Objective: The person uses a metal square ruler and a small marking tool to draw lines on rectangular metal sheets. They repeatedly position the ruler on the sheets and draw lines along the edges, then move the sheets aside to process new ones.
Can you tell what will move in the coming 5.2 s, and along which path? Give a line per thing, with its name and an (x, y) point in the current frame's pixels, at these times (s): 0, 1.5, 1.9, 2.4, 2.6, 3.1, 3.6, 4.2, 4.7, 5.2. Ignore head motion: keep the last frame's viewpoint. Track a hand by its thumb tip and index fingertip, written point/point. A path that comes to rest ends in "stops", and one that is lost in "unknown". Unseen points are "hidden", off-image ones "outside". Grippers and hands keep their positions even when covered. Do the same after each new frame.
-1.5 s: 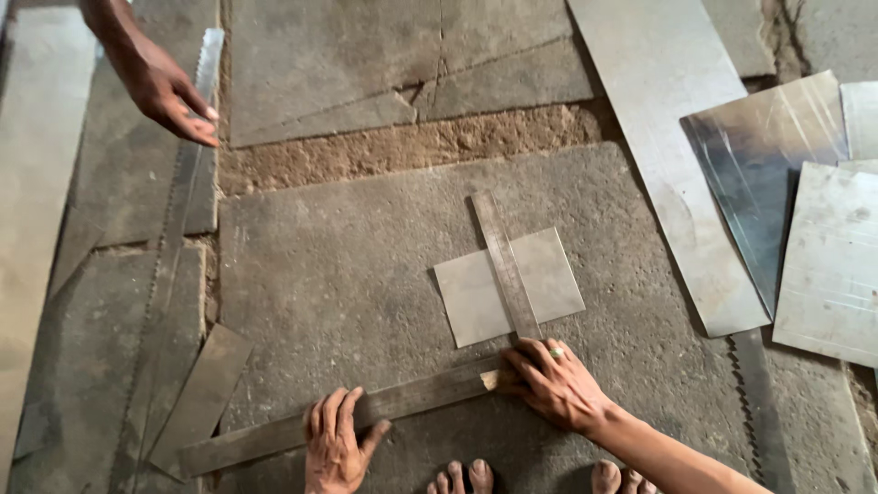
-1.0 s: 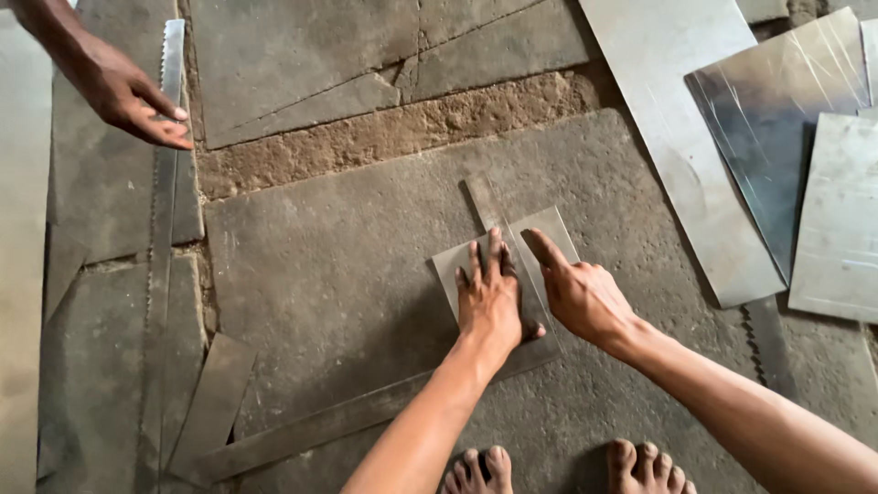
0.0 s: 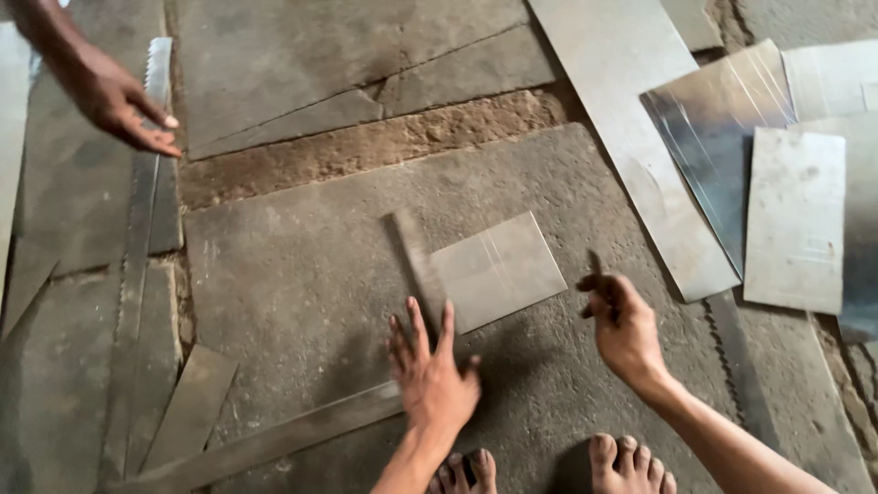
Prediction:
L-shaped metal square ruler: (359, 409) (358, 396) (506, 393) (563, 442) (561, 432) (493, 335) stops
small flat marking tool: (595, 268) (417, 392) (499, 396) (618, 401) (608, 393) (590, 342) (577, 379) (546, 342) stops
narrow dark-grey metal sheet: (189, 409) (172, 419) (273, 341) (485, 275) stops
left hand: (480, 357)/(444, 305) (239, 393)/(170, 358) (328, 331)/(270, 295) (468, 251)/(426, 205) (472, 262)/(427, 217) (495, 360)/(480, 327) (489, 343)/(479, 311) (489, 347)/(479, 310) stops
right hand: (593, 298)/(583, 287) (455, 373)/(411, 347) (596, 377)/(569, 347) (638, 449)/(638, 396) (626, 441)/(629, 387) (599, 364)/(593, 341) (589, 400)/(572, 369) (548, 352)/(548, 330) stops

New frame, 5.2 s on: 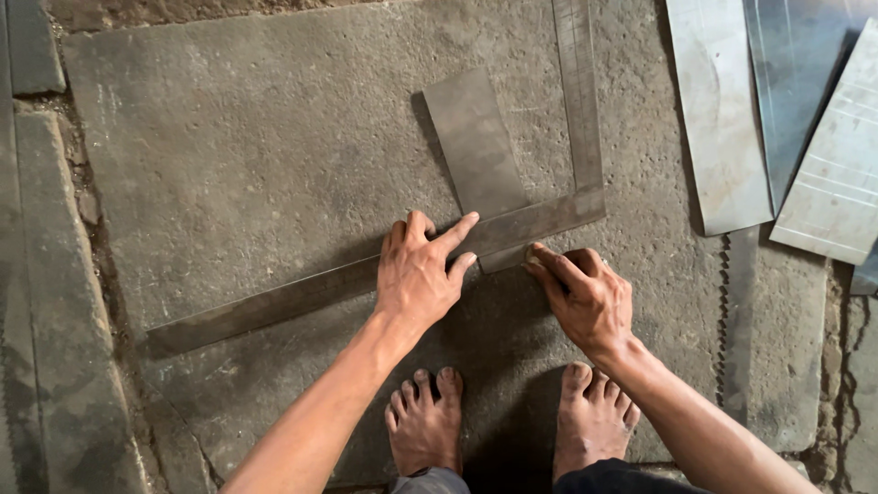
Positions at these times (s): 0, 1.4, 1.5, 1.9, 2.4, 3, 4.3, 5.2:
L-shaped metal square ruler: (473, 240) (478, 239) (480, 240) (472, 236) (438, 129) (438, 138) stops
small flat marking tool: (535, 258) (517, 262) (518, 260) (532, 293) (549, 335) (538, 313) hidden hidden
left hand: (471, 259)/(473, 218) (471, 258)/(474, 218) (471, 260)/(473, 220) (474, 252)/(475, 210) (446, 150)/(433, 107) (448, 159)/(438, 116) stops
right hand: (532, 269)/(538, 248) (519, 275)/(523, 252) (517, 274)/(521, 249) (523, 388)/(527, 369) (539, 344)/(543, 327) (528, 320)/(531, 302) (506, 223)/(509, 211) (499, 255)/(507, 247)

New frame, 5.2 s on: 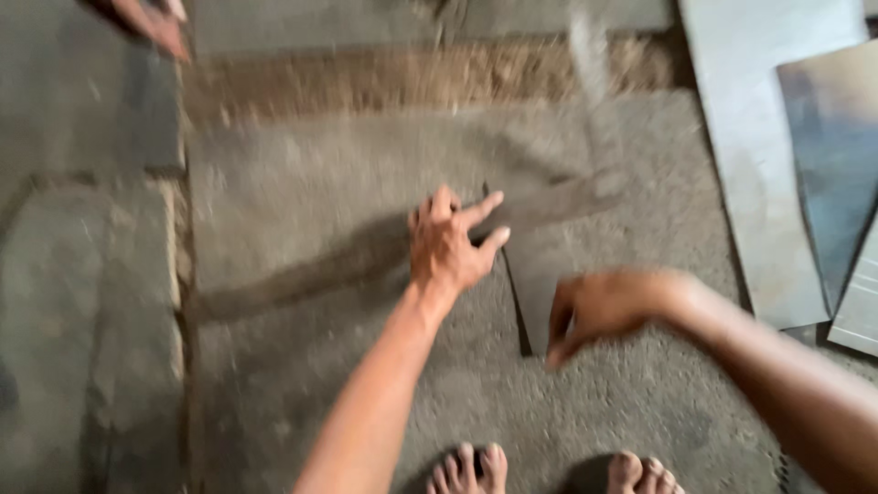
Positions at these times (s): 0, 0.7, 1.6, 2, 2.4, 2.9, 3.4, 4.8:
L-shaped metal square ruler: (497, 217) (446, 374) (442, 381) (441, 377) (442, 371) (438, 367) (468, 371) (440, 377)
small flat marking tool: hidden (523, 370) (522, 381) (521, 376) (520, 369) (514, 363) (581, 289) (512, 371)
left hand: (505, 239)/(497, 199) (452, 396)/(440, 354) (377, 413)/(348, 383) (379, 410)/(349, 379) (380, 400)/(350, 370) (380, 392)/(349, 360) (541, 319)/(507, 207) (376, 408)/(346, 379)
right hand: (549, 336)/(555, 326) (533, 380)/(520, 333) (535, 386)/(521, 341) (534, 385)/(518, 339) (533, 374)/(520, 333) (528, 370)/(514, 328) (590, 328)/(584, 303) (537, 382)/(523, 338)

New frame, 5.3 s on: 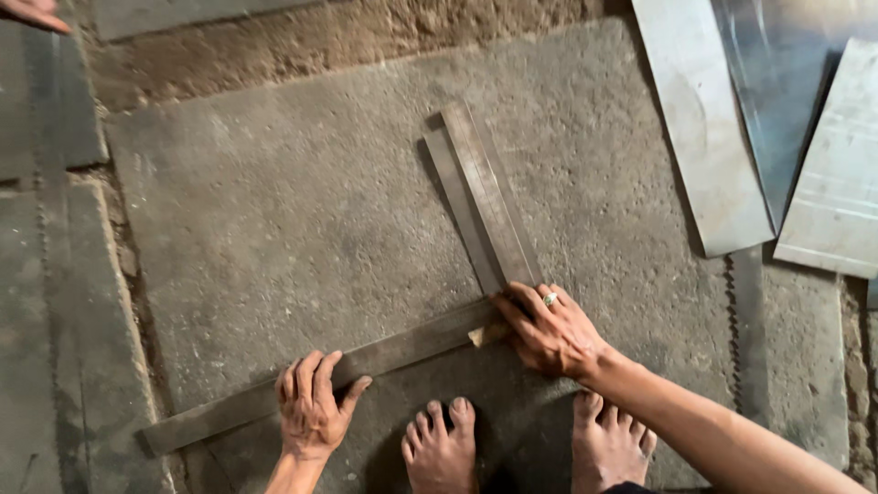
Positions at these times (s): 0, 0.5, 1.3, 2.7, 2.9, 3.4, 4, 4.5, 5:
L-shaped metal square ruler: (423, 342) (426, 341) (427, 334) (415, 337) (414, 339) (560, 392) (461, 274) (451, 230) (451, 230)
small flat marking tool: (486, 335) (484, 337) (529, 307) (474, 327) (465, 318) (611, 366) (538, 317) (545, 348) (523, 362)
narrow dark-grey metal sheet: (480, 210) (480, 210) (480, 210) (480, 210) (480, 210) (494, 236) (506, 260) stops
left hand: (366, 381)/(333, 353) (369, 383)/(335, 354) (396, 353)/(360, 302) (475, 235)/(435, 154) (452, 237)/(436, 149) (548, 272)/(497, 194) (467, 311)/(444, 279) (435, 255)/(421, 221) (435, 258)/(420, 222)
right hand: (515, 336)/(496, 293) (514, 342)/(497, 294) (537, 320)/(543, 268) (522, 337)/(489, 299) (519, 343)/(478, 296) (619, 410)/(635, 352) (556, 345)/(554, 301) (562, 368)/(545, 330) (530, 384)/(530, 335)

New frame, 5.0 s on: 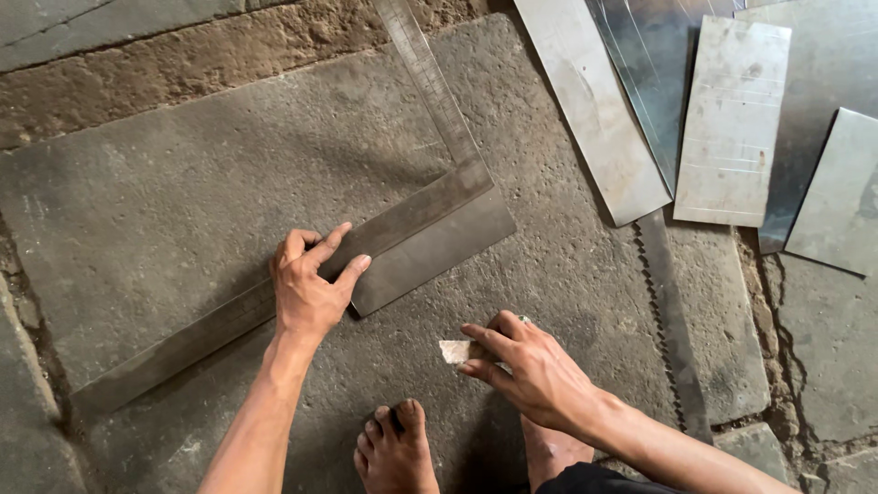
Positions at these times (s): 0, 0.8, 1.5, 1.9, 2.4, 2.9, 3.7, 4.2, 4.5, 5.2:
L-shaped metal square ruler: (380, 233) (388, 255) (390, 252) (395, 253) stops
small flat marking tool: (460, 351) (466, 350) (484, 254) (483, 239) (488, 235) (447, 260) (445, 232) (444, 215) (417, 283) (387, 302)
left hand: (366, 262)/(347, 229) (380, 283)/(360, 250) (384, 275)/(369, 239) (386, 278)/(372, 243) (386, 279)/(373, 244) (388, 279)/(375, 244) (390, 273)/(376, 242) (348, 291)/(350, 248) stops
right hand: (467, 371)/(465, 324) (472, 368)/(466, 335) (486, 264)/(484, 248) (484, 252)/(487, 232) (493, 269)/(506, 258) (449, 274)/(449, 253) (457, 290)/(462, 254) (439, 252)/(439, 200) (416, 293)/(419, 265) (405, 335)/(413, 318)

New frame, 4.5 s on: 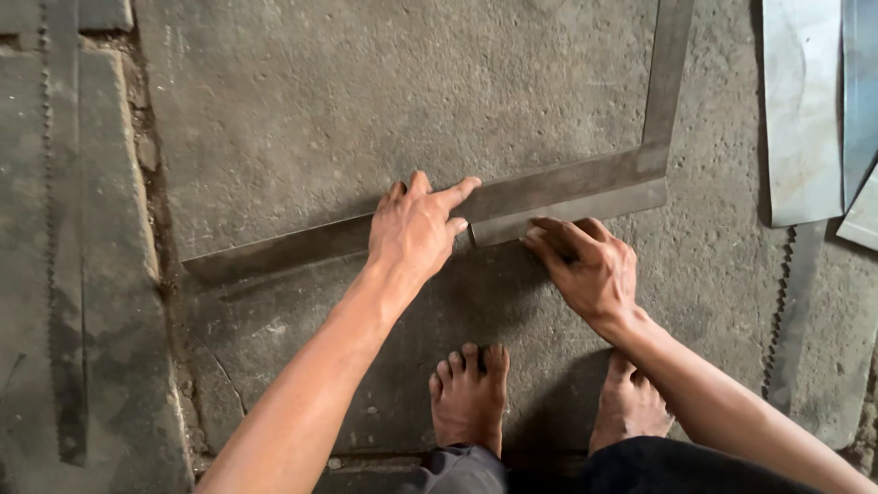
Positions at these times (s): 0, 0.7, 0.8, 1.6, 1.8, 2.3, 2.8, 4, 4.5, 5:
L-shaped metal square ruler: (528, 191) (528, 191) (532, 191) (534, 189) (535, 189) (510, 213) (481, 286) (495, 276) (482, 283) (520, 271)
small flat marking tool: (535, 232) (498, 242) (492, 244) (486, 232) (485, 231) (558, 249) (563, 279) (634, 223) (604, 128) (644, 221)
left hand: (458, 227)/(474, 181) (459, 225)/(475, 178) (459, 225)/(475, 178) (459, 224)/(475, 178) (458, 224)/(474, 179) (464, 245)/(465, 201) (426, 320)/(395, 273) (481, 295)/(469, 242) (593, 261)/(576, 167) (515, 269)/(492, 225)
right hand: (531, 242)/(541, 214) (510, 280)/(515, 266) (499, 265)/(504, 243) (489, 250)/(493, 225) (485, 245)/(490, 221) (544, 296)/(558, 247) (567, 291)/(562, 246) (624, 249)/(649, 191) (623, 193)/(623, 117) (638, 245)/(639, 222)

